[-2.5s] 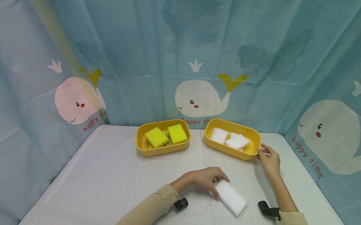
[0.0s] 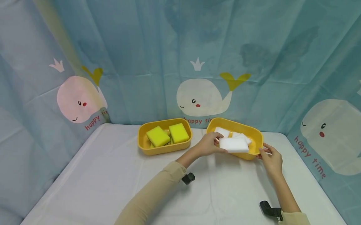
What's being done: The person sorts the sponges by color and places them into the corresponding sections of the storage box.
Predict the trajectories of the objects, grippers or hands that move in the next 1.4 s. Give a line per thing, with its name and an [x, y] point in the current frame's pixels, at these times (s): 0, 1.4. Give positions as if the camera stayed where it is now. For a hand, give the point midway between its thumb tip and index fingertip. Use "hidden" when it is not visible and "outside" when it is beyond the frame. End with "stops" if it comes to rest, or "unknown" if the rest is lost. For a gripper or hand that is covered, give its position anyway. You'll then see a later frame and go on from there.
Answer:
white rectangular sponge: [234, 145] [231, 137]
left hand: [223, 146] [223, 132]

